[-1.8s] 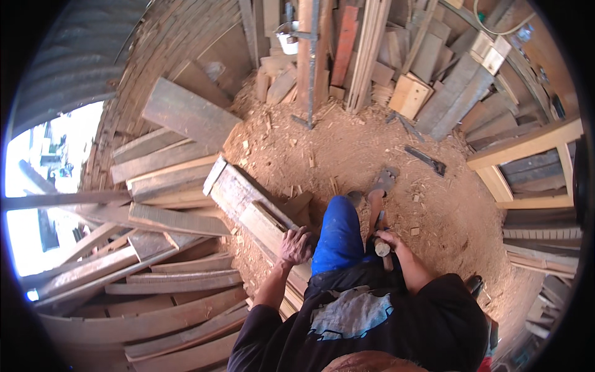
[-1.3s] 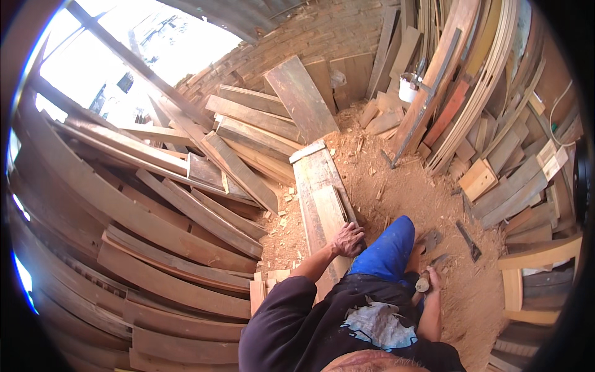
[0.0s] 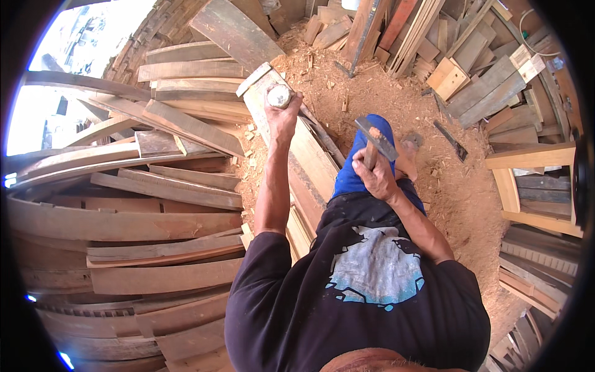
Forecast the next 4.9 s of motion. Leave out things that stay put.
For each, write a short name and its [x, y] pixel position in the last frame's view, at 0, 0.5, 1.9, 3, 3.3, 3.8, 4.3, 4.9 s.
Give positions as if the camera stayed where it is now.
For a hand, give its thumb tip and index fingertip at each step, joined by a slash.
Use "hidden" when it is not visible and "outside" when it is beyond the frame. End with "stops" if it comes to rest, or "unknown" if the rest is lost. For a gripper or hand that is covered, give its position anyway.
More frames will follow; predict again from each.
wooden-handled hammer: [371, 153] [392, 82] [329, 91] [321, 94] [320, 92] [304, 103] [310, 94] [358, 88]
left hand: [298, 94]/[287, 90] [301, 89]/[288, 84] [293, 83]/[284, 82] [297, 100]/[288, 94] [299, 101]/[290, 96] [298, 95]/[285, 86] [298, 87]/[288, 81] [291, 103]/[283, 100]
right hand: [356, 163]/[358, 160] [377, 125]/[374, 108] [335, 124]/[338, 106] [315, 113]/[322, 99] [314, 116]/[323, 104] [323, 117]/[332, 107] [321, 120]/[331, 112] [315, 115]/[319, 100]

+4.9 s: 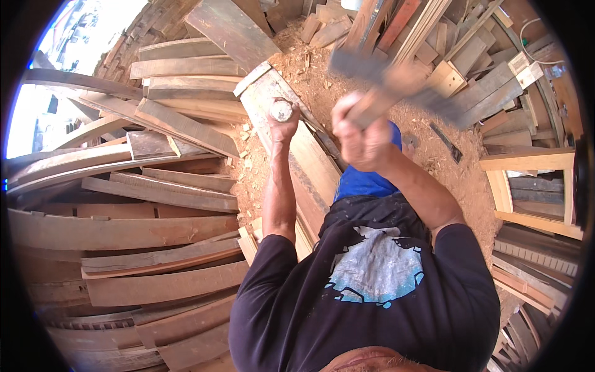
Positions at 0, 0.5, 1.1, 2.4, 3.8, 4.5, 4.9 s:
wooden-handled hammer: [379, 99] [312, 114] [319, 106] [387, 38] [319, 91] [365, 37] [382, 25]
wooden-handled chisel: [282, 111] [287, 113] [324, 87] [280, 95] [271, 85] [278, 81] [279, 81]
left hand: [293, 105]/[285, 102] [301, 109]/[290, 98] [333, 92]/[328, 90] [296, 89]/[287, 86] [287, 77]/[279, 75] [293, 77]/[284, 71] [289, 75]/[282, 69]
right hand: [334, 125]/[337, 109] [332, 129]/[340, 120] [329, 135]/[336, 128] [352, 87]/[343, 71] [324, 118]/[333, 115] [364, 76]/[361, 49] [376, 58]/[367, 32]

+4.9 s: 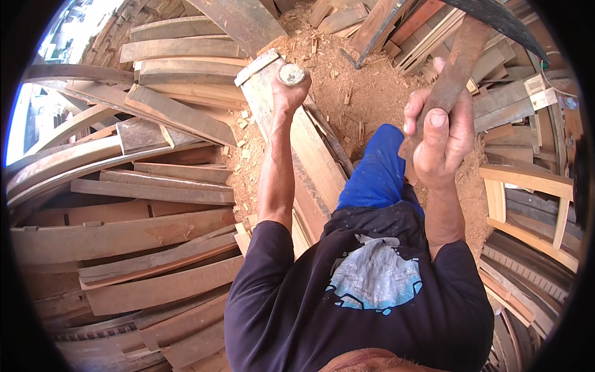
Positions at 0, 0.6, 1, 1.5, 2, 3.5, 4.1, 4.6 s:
wooden-handled hammer: [457, 67] [329, 88] [338, 75] [383, 80] [459, 82] [359, 95] [452, 88] [463, 78]
wooden-handled chisel: [292, 74] [292, 84] [291, 84] [283, 67] [299, 72] [299, 84] [299, 71] [305, 70]
left hand: [305, 70]/[298, 61] [310, 80]/[302, 73] [307, 83]/[301, 73] [289, 65]/[282, 61] [315, 70]/[307, 61] [312, 80]/[302, 73] [312, 67]/[305, 59] [307, 60]/[308, 58]
right hand: [443, 110]/[432, 63] [346, 108]/[348, 94] [340, 108]/[344, 92] [382, 117]/[378, 118] [442, 115]/[431, 97] [360, 129]/[368, 129] [434, 122]/[426, 121] [439, 109]/[430, 104]

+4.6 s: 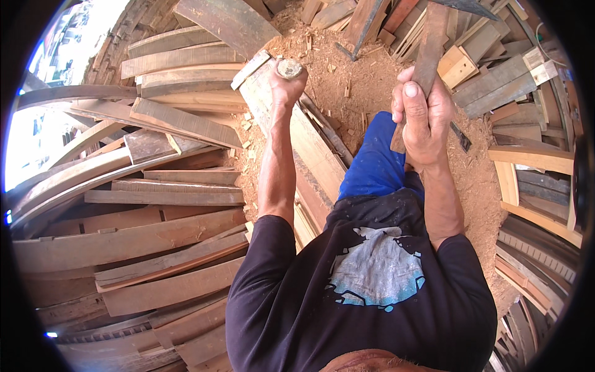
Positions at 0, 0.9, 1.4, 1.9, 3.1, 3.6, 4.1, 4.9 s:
wooden-handled hammer: [430, 46] [373, 67] [314, 90] [392, 75] [338, 81] [365, 86] [426, 76] [345, 108]
wooden-handled chisel: [289, 69] [295, 76] [284, 87] [279, 73] [297, 91] [271, 76] [299, 91] [307, 97]
left hand: [290, 59]/[291, 57] [310, 75]/[304, 67] [301, 78]/[292, 68] [297, 71]/[290, 64] [316, 92]/[307, 84] [288, 72]/[284, 69] [306, 83]/[307, 80] [322, 98]/[314, 89]
right hand: [409, 83]/[401, 80] [348, 89]/[353, 87] [331, 106]/[342, 100] [384, 115]/[383, 118] [344, 114]/[355, 105] [366, 119]/[372, 122] [406, 117]/[402, 117] [354, 127]/[362, 117]

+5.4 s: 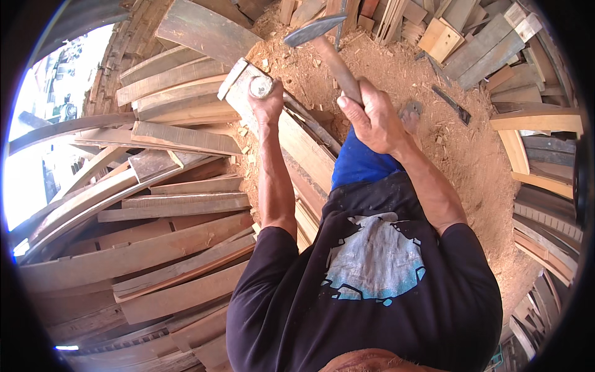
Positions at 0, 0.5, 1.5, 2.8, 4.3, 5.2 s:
wooden-handled hammer: [337, 65] [333, 44] [400, 31] [337, 32] [419, 41] [341, 71]
wooden-handled chisel: [260, 87] [254, 89] [267, 83] [257, 82] [288, 84] [281, 87]
left hand: [280, 79]/[270, 77] [272, 83]/[259, 77] [283, 78]/[274, 72] [274, 74]/[265, 71] [302, 84]/[295, 78] [292, 83]/[283, 80]
right hand: [340, 100]/[353, 100] [341, 89]/[350, 91] [380, 71]/[378, 72] [335, 67]/[337, 70] [414, 76]/[410, 38] [357, 101]/[355, 76]

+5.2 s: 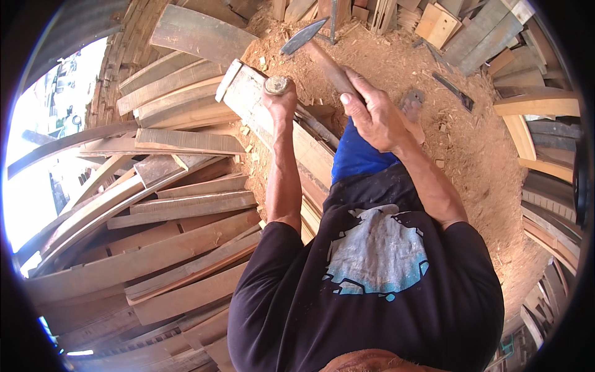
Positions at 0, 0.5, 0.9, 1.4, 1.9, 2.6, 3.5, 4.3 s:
wooden-handled hammer: [328, 66] [381, 42] [324, 90] [368, 49] [349, 58] [387, 43] [344, 71] [315, 67]
wooden-handled chisel: [276, 85] [281, 84] [296, 90] [277, 86] [294, 93] [292, 93] [300, 97] [266, 97]
left hand: [287, 79]/[278, 77] [296, 80]/[291, 80] [311, 85]/[305, 79] [293, 82]/[291, 82] [311, 93]/[303, 87] [309, 92]/[303, 90] [318, 97]/[312, 92] [284, 88]/[273, 86]
right hand: [346, 95]/[344, 70] [387, 79]/[385, 49] [345, 104]/[344, 81] [379, 83]/[377, 56] [359, 92]/[359, 62] [391, 83]/[390, 53] [358, 106]/[357, 80] [334, 103]/[333, 70]

